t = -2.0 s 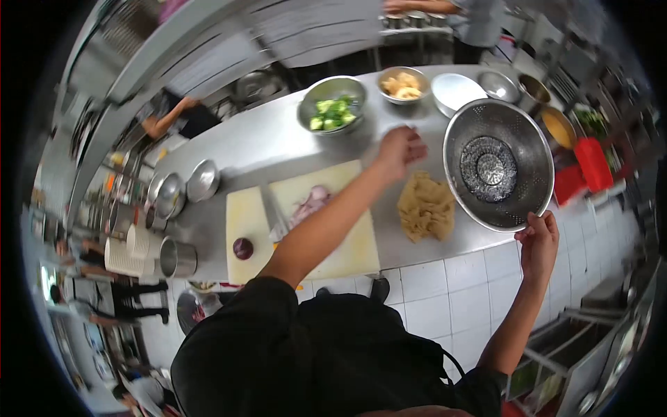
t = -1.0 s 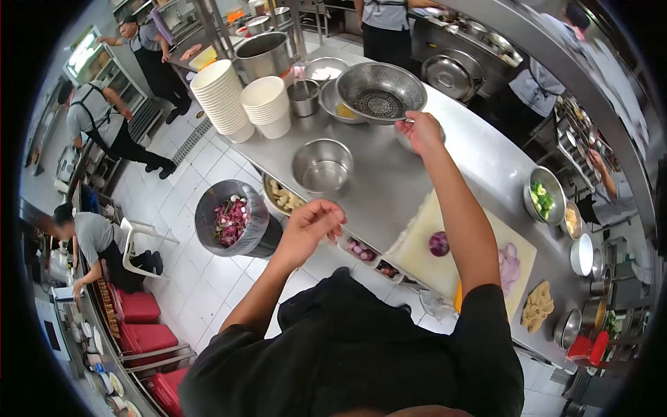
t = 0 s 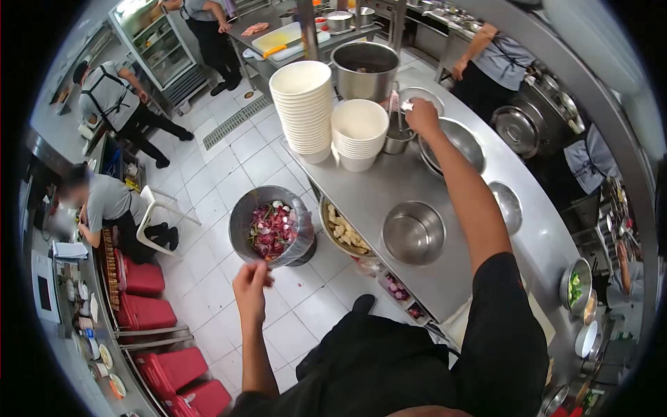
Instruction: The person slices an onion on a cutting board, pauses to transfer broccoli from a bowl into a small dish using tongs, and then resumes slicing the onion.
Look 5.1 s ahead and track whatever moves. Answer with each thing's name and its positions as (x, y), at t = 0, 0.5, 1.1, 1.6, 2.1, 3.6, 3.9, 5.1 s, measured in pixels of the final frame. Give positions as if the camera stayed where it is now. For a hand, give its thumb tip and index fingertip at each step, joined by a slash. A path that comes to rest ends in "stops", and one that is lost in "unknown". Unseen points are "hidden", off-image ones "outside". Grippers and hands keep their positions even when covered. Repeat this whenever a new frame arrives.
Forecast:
metal tongs: (397, 109) (402, 98) (461, 171) (502, 263) (554, 301) (591, 309) (585, 312) (573, 309)
small white square dish: hidden hidden hidden hidden hidden (573, 348) (561, 303) (555, 294)
broccoli florets: (574, 289) (574, 289) (574, 289) (574, 289) (574, 289) (574, 289) (578, 295) (558, 301)
left hand: (262, 264)/(266, 266) (253, 276)/(256, 278) (435, 187)/(450, 198) (513, 272)/(505, 279) unknown
right hand: (408, 110)/(411, 100) (401, 87)/(407, 79) (479, 189)/(487, 178) (492, 298)/(523, 275) (533, 330)/(542, 315) (595, 316)/(594, 315) (586, 327)/(586, 324) (575, 322)/(576, 320)

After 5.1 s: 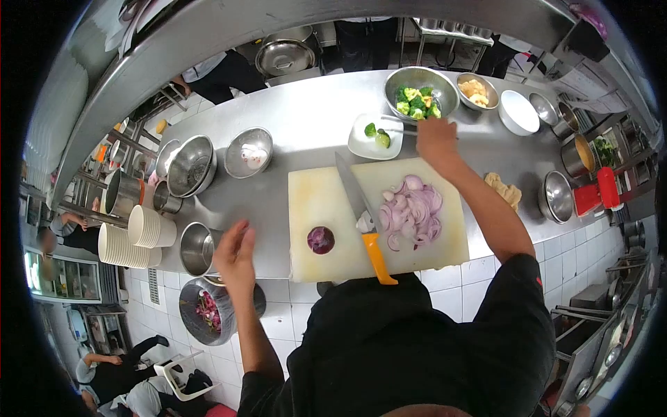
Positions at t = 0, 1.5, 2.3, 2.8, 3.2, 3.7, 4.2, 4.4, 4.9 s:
metal tongs: (403, 125) (419, 108) (435, 106) (435, 109) (405, 127) (418, 109) (387, 125) (392, 125) (380, 139)
left hand: (250, 234)/(244, 223) (222, 267)/(220, 259) (225, 259)/(224, 252) (223, 268)/(221, 261) (226, 265)/(224, 257) (222, 275)/(219, 268) (220, 269)/(219, 263) (225, 268)/(224, 261) (230, 273)/(229, 266)
right hand: (427, 129)/(427, 127) (437, 107)/(440, 106) (453, 116)/(453, 116) (457, 111)/(458, 109) (426, 139)/(428, 136) (438, 110)/(440, 105) (414, 139)/(421, 143) (412, 137)/(416, 135) (400, 146)/(403, 143)

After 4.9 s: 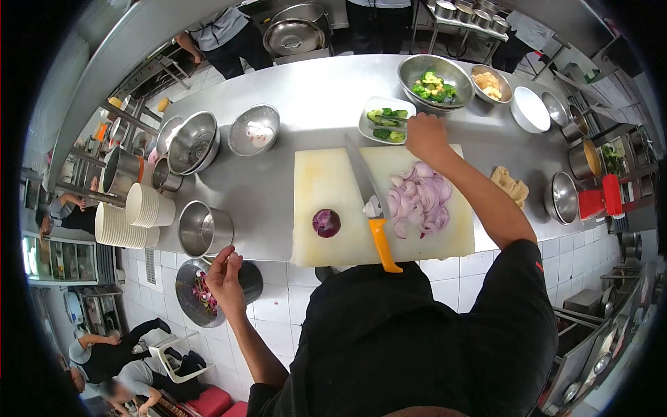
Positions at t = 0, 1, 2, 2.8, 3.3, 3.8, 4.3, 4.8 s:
metal tongs: (393, 123) (402, 114) (448, 78) (411, 106) (458, 91) (459, 83) (462, 87) (434, 129)
left hand: (231, 255)/(230, 247) (232, 257)/(230, 249) (231, 267)/(228, 258) (238, 255)/(237, 248) (231, 262)/(229, 255) (238, 252)/(235, 244) (244, 252)/(242, 244) (248, 248)/(246, 240)
right hand: (414, 132)/(417, 128) (427, 130)/(426, 119) (464, 79)/(466, 78) (434, 120)/(436, 114) (478, 87)/(478, 87) (479, 84)/(480, 82) (480, 105)/(479, 96) (451, 144)/(450, 132)

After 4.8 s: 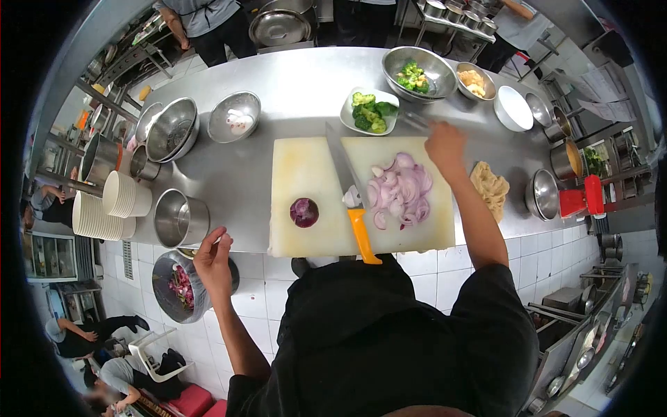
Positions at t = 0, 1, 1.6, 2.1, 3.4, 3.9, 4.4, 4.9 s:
metal tongs: (417, 121) (448, 81) (374, 108) (437, 69) (378, 106) (392, 102) (374, 99) (419, 81)
left hand: (224, 237)/(222, 229) (217, 247)/(214, 239) (217, 249)/(215, 241) (212, 262)/(210, 255) (216, 239)/(214, 232) (213, 241)/(211, 235) (216, 239)/(213, 232) (217, 238)/(215, 231)
right hand: (433, 136)/(432, 125) (472, 83)/(474, 79) (398, 107)/(400, 107) (459, 70)/(461, 66) (399, 127)/(397, 116) (420, 119)/(418, 109) (405, 104)/(406, 101) (439, 79)/(440, 77)

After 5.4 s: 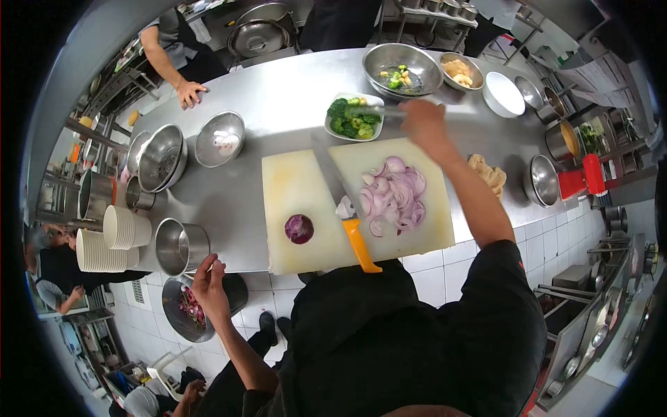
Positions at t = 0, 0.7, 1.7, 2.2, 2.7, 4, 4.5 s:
metal tongs: (377, 109) (408, 85) (417, 70) (412, 68) (391, 91) (414, 71) (397, 107)
left hand: (215, 263)/(214, 256) (217, 264)/(215, 257) (232, 260)/(229, 253) (238, 261)/(236, 255) (249, 260)/(246, 252) (302, 285)/(297, 277) (326, 282)/(318, 274)
right hand: (409, 116)/(409, 114) (428, 83)/(430, 80) (438, 70)/(441, 65) (434, 74)/(434, 69) (414, 93)/(414, 89) (433, 70)/(433, 69) (427, 112)/(422, 107)

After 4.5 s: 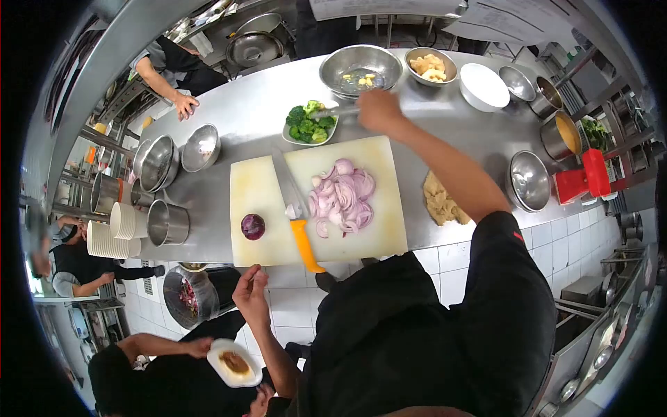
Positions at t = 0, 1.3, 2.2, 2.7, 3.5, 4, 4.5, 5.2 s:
metal tongs: (338, 109) (360, 73) (367, 80) (359, 75) (326, 103) (306, 102) (134, 186) (134, 196)
left hand: (260, 274)/(257, 266) (252, 289)/(250, 284) (249, 294)/(246, 289) (248, 300)/(245, 295) (250, 294)/(247, 289) (223, 297)/(222, 293) (180, 317)/(181, 314) (183, 315)/(185, 312)
right hand: (369, 111)/(367, 107) (386, 74)/(386, 71) (387, 70)/(389, 65) (379, 69)/(378, 66) (353, 103)/(351, 97) (327, 108)/(323, 89) (142, 188)/(144, 177) (226, 110)/(234, 111)

